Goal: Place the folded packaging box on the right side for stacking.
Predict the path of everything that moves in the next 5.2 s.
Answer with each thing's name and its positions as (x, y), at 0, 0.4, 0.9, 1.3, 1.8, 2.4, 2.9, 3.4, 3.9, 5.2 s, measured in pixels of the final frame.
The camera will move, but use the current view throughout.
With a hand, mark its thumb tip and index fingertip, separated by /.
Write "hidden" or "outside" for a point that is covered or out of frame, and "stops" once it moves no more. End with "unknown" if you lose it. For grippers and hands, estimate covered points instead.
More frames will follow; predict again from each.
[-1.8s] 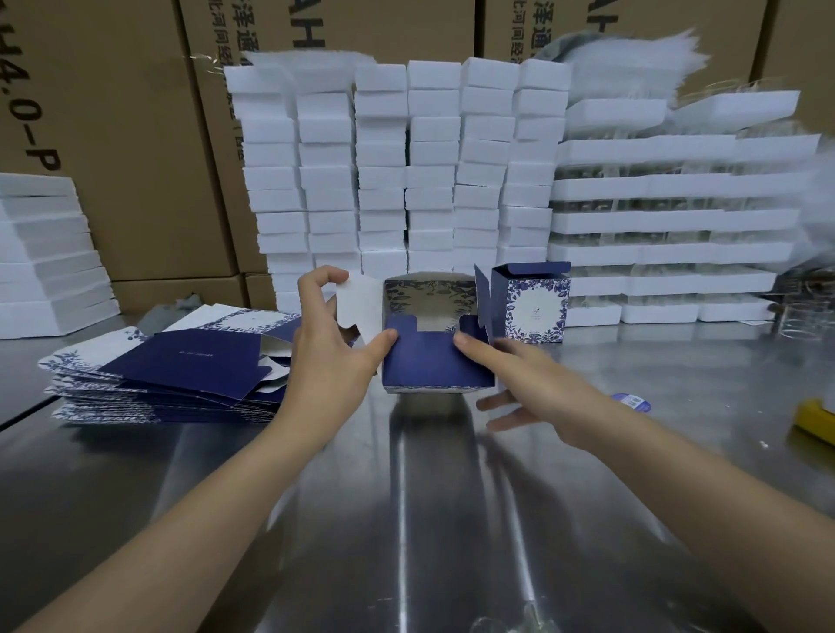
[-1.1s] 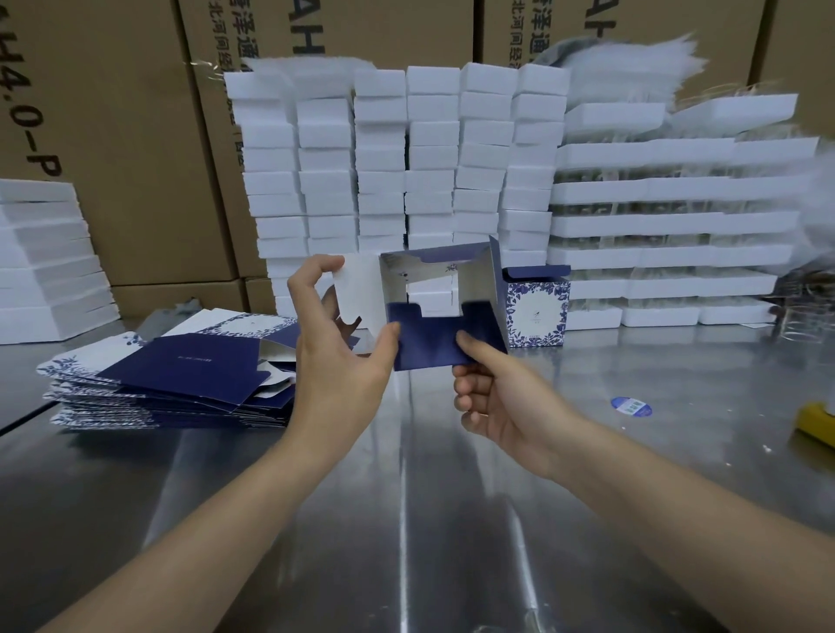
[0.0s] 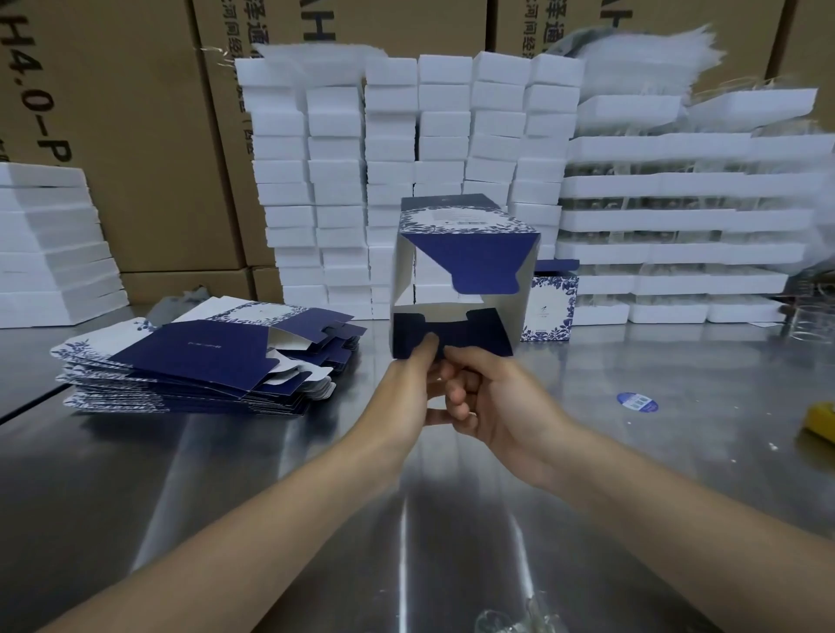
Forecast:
navy and white patterned packaging box: (462, 281) (462, 283) (449, 290) (451, 292) (446, 286) (440, 295) (441, 294) (432, 298) (432, 296) (467, 290)
left hand: (433, 335)/(460, 385) (430, 341)/(450, 387) (422, 349)/(481, 361) (413, 355)/(436, 375) (409, 357)/(426, 375) (421, 354)/(435, 382) (433, 352)/(442, 388) (426, 357)/(439, 385) (422, 358)/(434, 382) (431, 346)/(432, 393)
right hand: (441, 352)/(444, 380) (447, 358)/(442, 383) (467, 353)/(458, 374) (466, 354)/(462, 374) (470, 351)/(467, 371) (459, 358)/(456, 377) (455, 362)/(458, 384) (460, 365)/(460, 381) (463, 360)/(463, 375) (501, 322)/(496, 341)

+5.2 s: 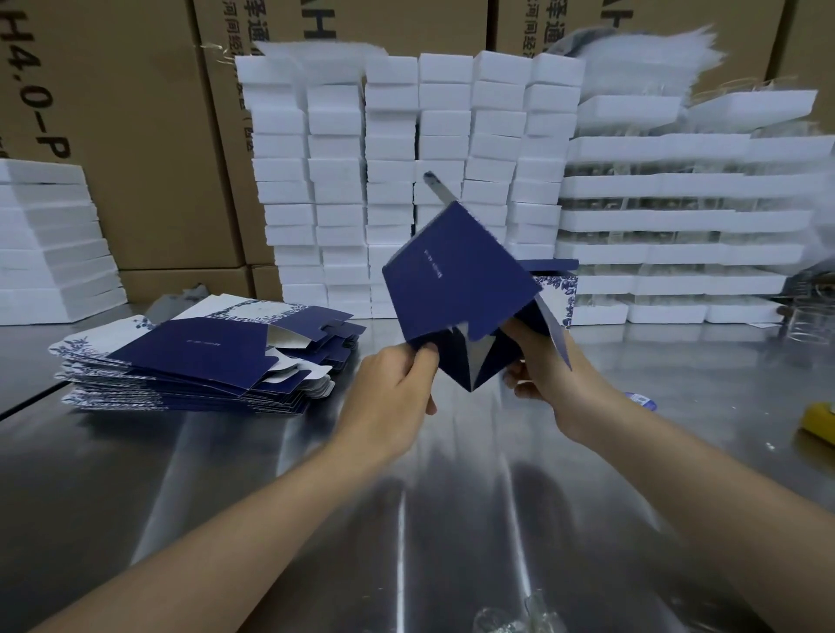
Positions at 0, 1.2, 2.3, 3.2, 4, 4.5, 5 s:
navy and white patterned packaging box: (467, 290) (481, 277) (451, 288) (450, 285) (437, 302) (449, 297) (449, 304)
left hand: (430, 345)/(431, 391) (437, 357)/(431, 379) (433, 352)/(430, 378) (436, 353)/(431, 380) (415, 324)/(363, 275) (415, 345)/(422, 329) (436, 346)/(416, 317)
right hand: (500, 322)/(495, 340) (454, 349)/(466, 373) (465, 343)/(471, 368) (467, 342)/(474, 366) (474, 344)/(480, 374) (486, 319)/(503, 300) (485, 333)/(486, 277)

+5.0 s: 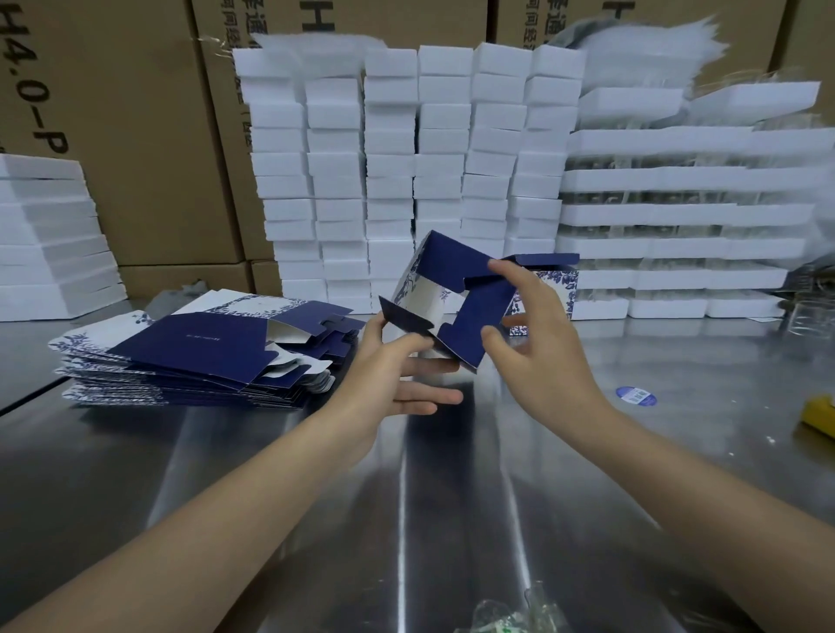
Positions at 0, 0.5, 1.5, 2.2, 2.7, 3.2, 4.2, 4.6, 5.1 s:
navy and white patterned packaging box: (449, 298) (447, 308) (437, 285) (439, 269) (450, 270) (458, 266) (450, 270) (443, 274) (444, 266)
left hand: (436, 340)/(416, 312) (400, 284)/(423, 326) (398, 327)/(384, 324) (436, 330)/(445, 366) (442, 338)/(448, 375) (429, 337)/(433, 369) (432, 336)/(433, 372) stops
right hand: (485, 327)/(486, 271) (446, 365)/(454, 341) (451, 335)/(459, 359) (463, 329)/(463, 356) (458, 339)/(468, 370) (460, 337)/(473, 364) (463, 340)/(465, 366) (461, 342)/(465, 370) (461, 345)/(467, 374)

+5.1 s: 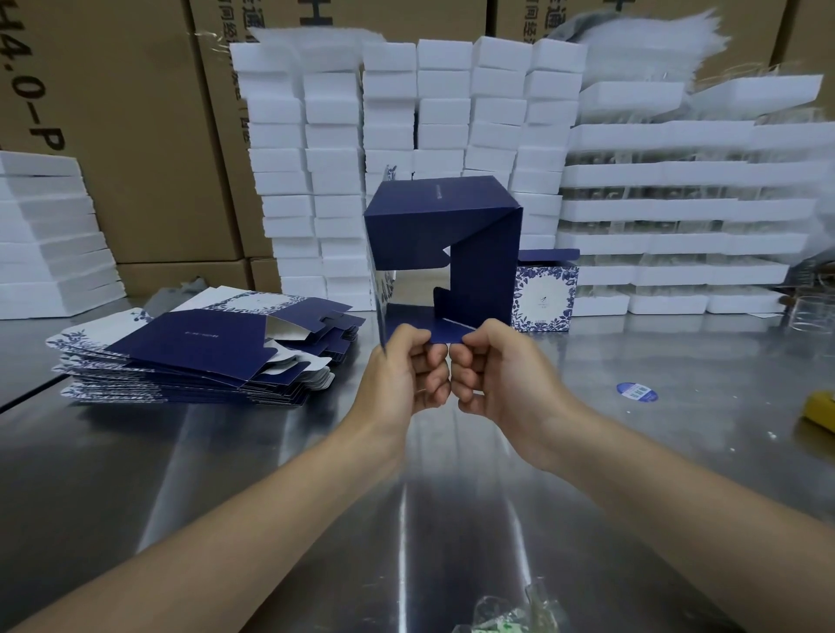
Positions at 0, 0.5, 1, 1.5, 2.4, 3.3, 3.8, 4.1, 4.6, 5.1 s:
navy and white patterned packaging box: (444, 261) (450, 250) (446, 269) (434, 272) (447, 266) (458, 260) (471, 299) (463, 283) (454, 271) (467, 267)
left hand: (427, 337)/(436, 374) (431, 334)/(437, 374) (430, 333)/(436, 373) (428, 334)/(438, 374) (425, 338)/(437, 371) (401, 339)/(380, 284) (464, 362)/(419, 260) (454, 338)/(444, 282) (429, 316)/(425, 278) (436, 313)/(374, 232)
right hand: (461, 341)/(467, 370) (464, 340)/(470, 368) (463, 312)/(468, 369) (460, 317)/(464, 372) (457, 337)/(473, 369) (500, 306)/(500, 346) (514, 301)/(540, 343) (505, 292)/(521, 276) (484, 310)/(500, 252) (491, 313)/(548, 219)

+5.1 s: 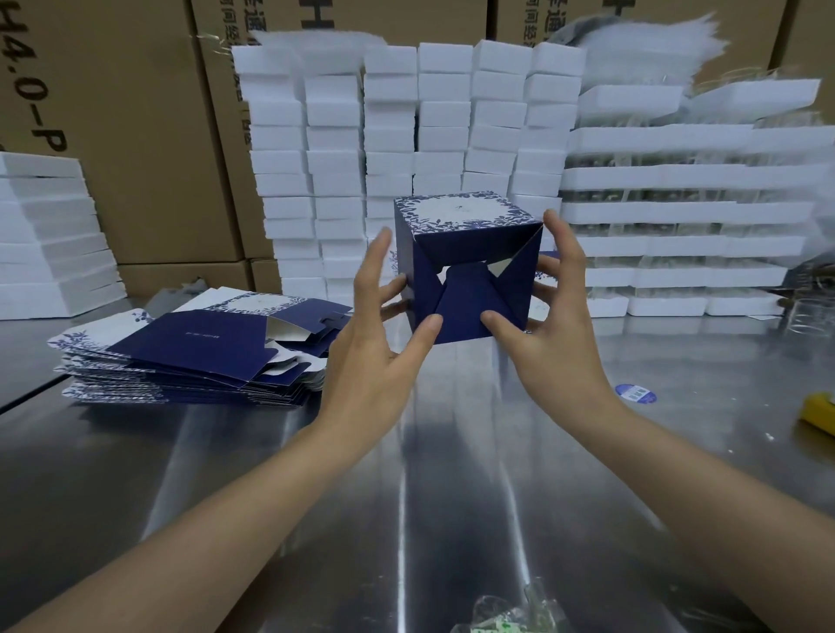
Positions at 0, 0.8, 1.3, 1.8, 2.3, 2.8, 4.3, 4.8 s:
navy and white patterned packaging box: (467, 269) (452, 309) (442, 291) (449, 282) (458, 264) stops
left hand: (436, 315)/(375, 235) (437, 341)/(398, 292) (425, 331)/(406, 310) (412, 327)/(392, 283) (427, 341)/(403, 272) (415, 345)/(411, 278) (413, 335)/(409, 289) (417, 344)/(412, 286)
right hand: (491, 315)/(547, 222) (482, 329)/(499, 266) (474, 325)/(489, 269) (452, 339)/(475, 290) (458, 335)/(475, 280) (484, 341)/(471, 283) stops

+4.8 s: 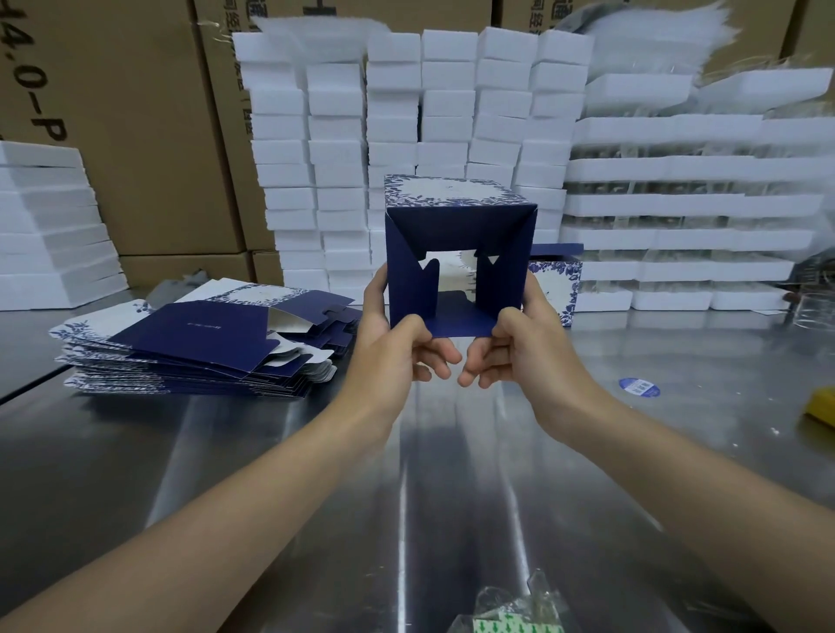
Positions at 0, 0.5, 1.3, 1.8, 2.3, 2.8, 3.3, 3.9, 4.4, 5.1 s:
navy and white patterned packaging box: (459, 260) (442, 254) (440, 268) (449, 257) (456, 260) (439, 263) (464, 263) (446, 256) (447, 268) (454, 265)
left hand: (420, 335)/(415, 277) (439, 331)/(416, 288) (409, 293)/(419, 298) (411, 284)/(408, 281) (399, 281)/(405, 282) (394, 272)/(408, 295) (426, 282)/(410, 276) (410, 268)/(414, 282) (418, 274)/(395, 283) (403, 270)/(398, 283)
right hand: (493, 335)/(474, 276) (466, 336)/(479, 257) (484, 296)/(486, 261) (487, 288)/(482, 268) (501, 273)/(484, 282) (482, 297)/(472, 267) (483, 286)/(483, 276) (488, 266)/(462, 274) (473, 288)/(481, 278) (493, 281)/(484, 277)

